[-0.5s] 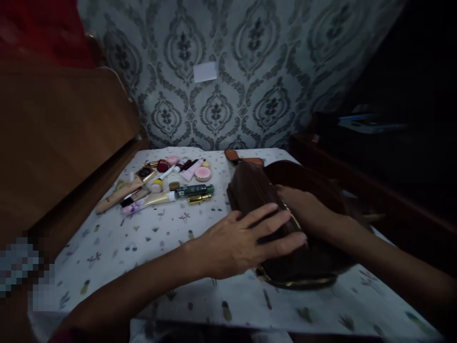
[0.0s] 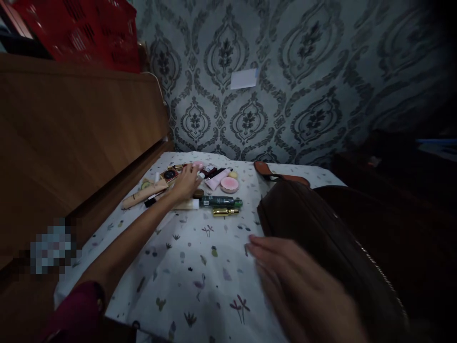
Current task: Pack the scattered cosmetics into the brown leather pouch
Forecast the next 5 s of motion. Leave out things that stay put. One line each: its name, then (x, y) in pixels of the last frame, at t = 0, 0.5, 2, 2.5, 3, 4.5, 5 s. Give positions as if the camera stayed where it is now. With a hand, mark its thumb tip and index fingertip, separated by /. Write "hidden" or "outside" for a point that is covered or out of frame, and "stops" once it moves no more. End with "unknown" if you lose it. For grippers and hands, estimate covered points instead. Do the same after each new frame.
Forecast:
red jar with gold lid: hidden hidden (212, 224) (213, 226) (228, 221) (238, 209) (284, 221)
small shiny gold tube: (226, 212) (226, 212) (226, 212) (226, 212) (216, 210) hidden hidden
left hand: (200, 179)/(199, 168) (195, 171)/(192, 167) (220, 227)/(213, 222) (222, 236)/(216, 219) (212, 211)/(220, 203) (259, 197)/(259, 202) (370, 262)/(332, 212)
right hand: (260, 269)/(240, 249) (203, 217)/(202, 218) (222, 215)/(213, 220) (221, 211)/(213, 220) (237, 207)/(226, 213) (264, 248)/(275, 208) (325, 270)/(348, 222)

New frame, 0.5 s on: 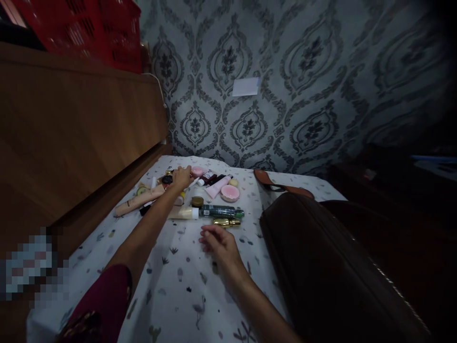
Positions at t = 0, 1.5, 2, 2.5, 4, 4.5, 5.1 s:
red jar with gold lid: hidden (212, 237) (214, 239) (229, 233) (246, 225) (299, 244) (271, 251)
small shiny gold tube: (226, 222) (226, 222) (226, 222) (216, 220) hidden hidden hidden
left hand: (194, 177)/(191, 172) (223, 243)/(214, 234) (225, 253)/(217, 232) (212, 222)/(220, 212) (281, 222)/(274, 222) (454, 335)/(369, 246) (306, 279)/(284, 248)
right hand: (203, 230)/(202, 230) (225, 229)/(214, 233) (225, 225)/(214, 233) (241, 219)/(228, 224) (291, 289)/(295, 232) (371, 324)/(399, 264) (307, 289)/(280, 256)

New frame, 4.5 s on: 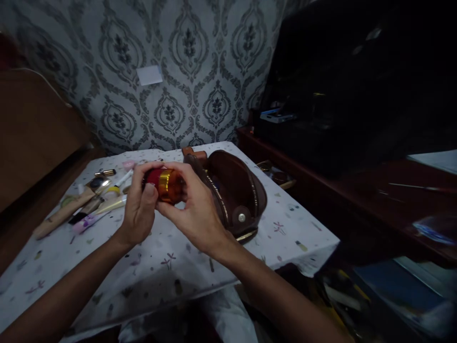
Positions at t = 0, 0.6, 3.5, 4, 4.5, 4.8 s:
red jar with gold lid: (164, 184) (153, 198) hidden hidden hidden (224, 192)
left hand: (150, 183)/(162, 166) (142, 196)/(154, 189) (191, 236)/(182, 188) unknown
right hand: (154, 199)/(157, 168) (149, 202)/(155, 195) unknown

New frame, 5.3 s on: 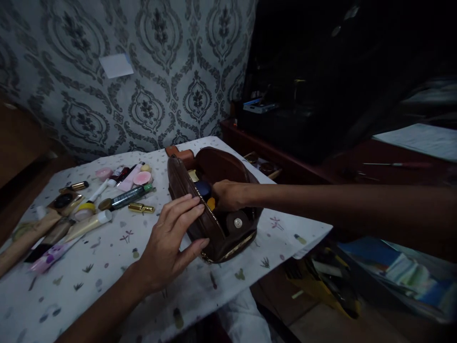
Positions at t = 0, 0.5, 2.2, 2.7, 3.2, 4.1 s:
left hand: (204, 234)/(206, 208) (204, 234)/(207, 207) (202, 236)/(209, 204) (196, 242)/(199, 210) (144, 209)/(142, 195) (153, 181)/(140, 174)
right hand: (217, 213)/(218, 206) (216, 214)/(212, 201) (224, 226)/(242, 235) unknown

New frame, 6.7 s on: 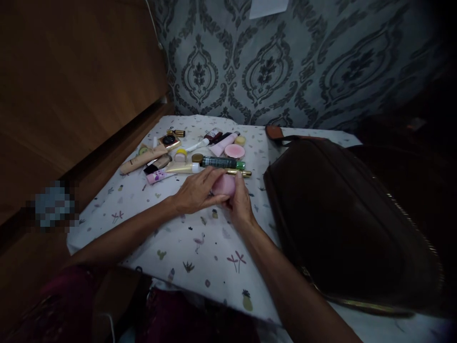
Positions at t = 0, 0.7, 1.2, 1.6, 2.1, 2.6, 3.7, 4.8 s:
left hand: (230, 196)/(227, 172) (229, 188)/(220, 179) (222, 178)/(223, 175) (227, 194)/(229, 168) (226, 190)/(223, 176) (228, 201)/(228, 169) (228, 204)/(232, 169) (229, 200)/(228, 171)
right hand: (240, 169)/(224, 185) (239, 173)/(228, 186) (239, 172)/(231, 181) (241, 170)/(231, 178) (239, 170)/(227, 179) (244, 170)/(226, 178) (242, 170)/(224, 180) (236, 172)/(220, 188)

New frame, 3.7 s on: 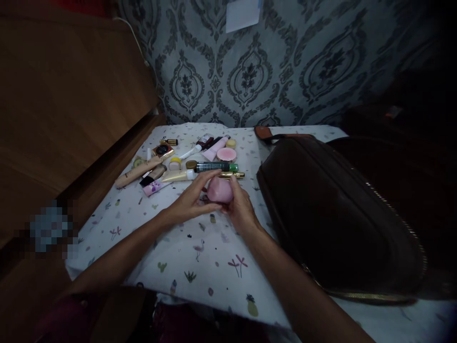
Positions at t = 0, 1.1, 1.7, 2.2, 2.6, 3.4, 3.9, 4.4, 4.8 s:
small pink jar: (220, 191) (216, 193) (215, 195) (209, 190) (213, 195) hidden (430, 185) (389, 226) (385, 247)
left hand: (222, 208)/(222, 174) (222, 205)/(219, 176) (220, 200)/(218, 177) (217, 203)/(207, 170) (216, 208)/(210, 171) (408, 269)/(400, 181) (384, 284)/(423, 257) (347, 264)/(424, 276) (339, 261)/(421, 276)
right hand: (232, 174)/(217, 185) (227, 176)/(214, 192) (225, 174)/(214, 193) (206, 192)/(211, 183) (202, 197)/(209, 187) unknown

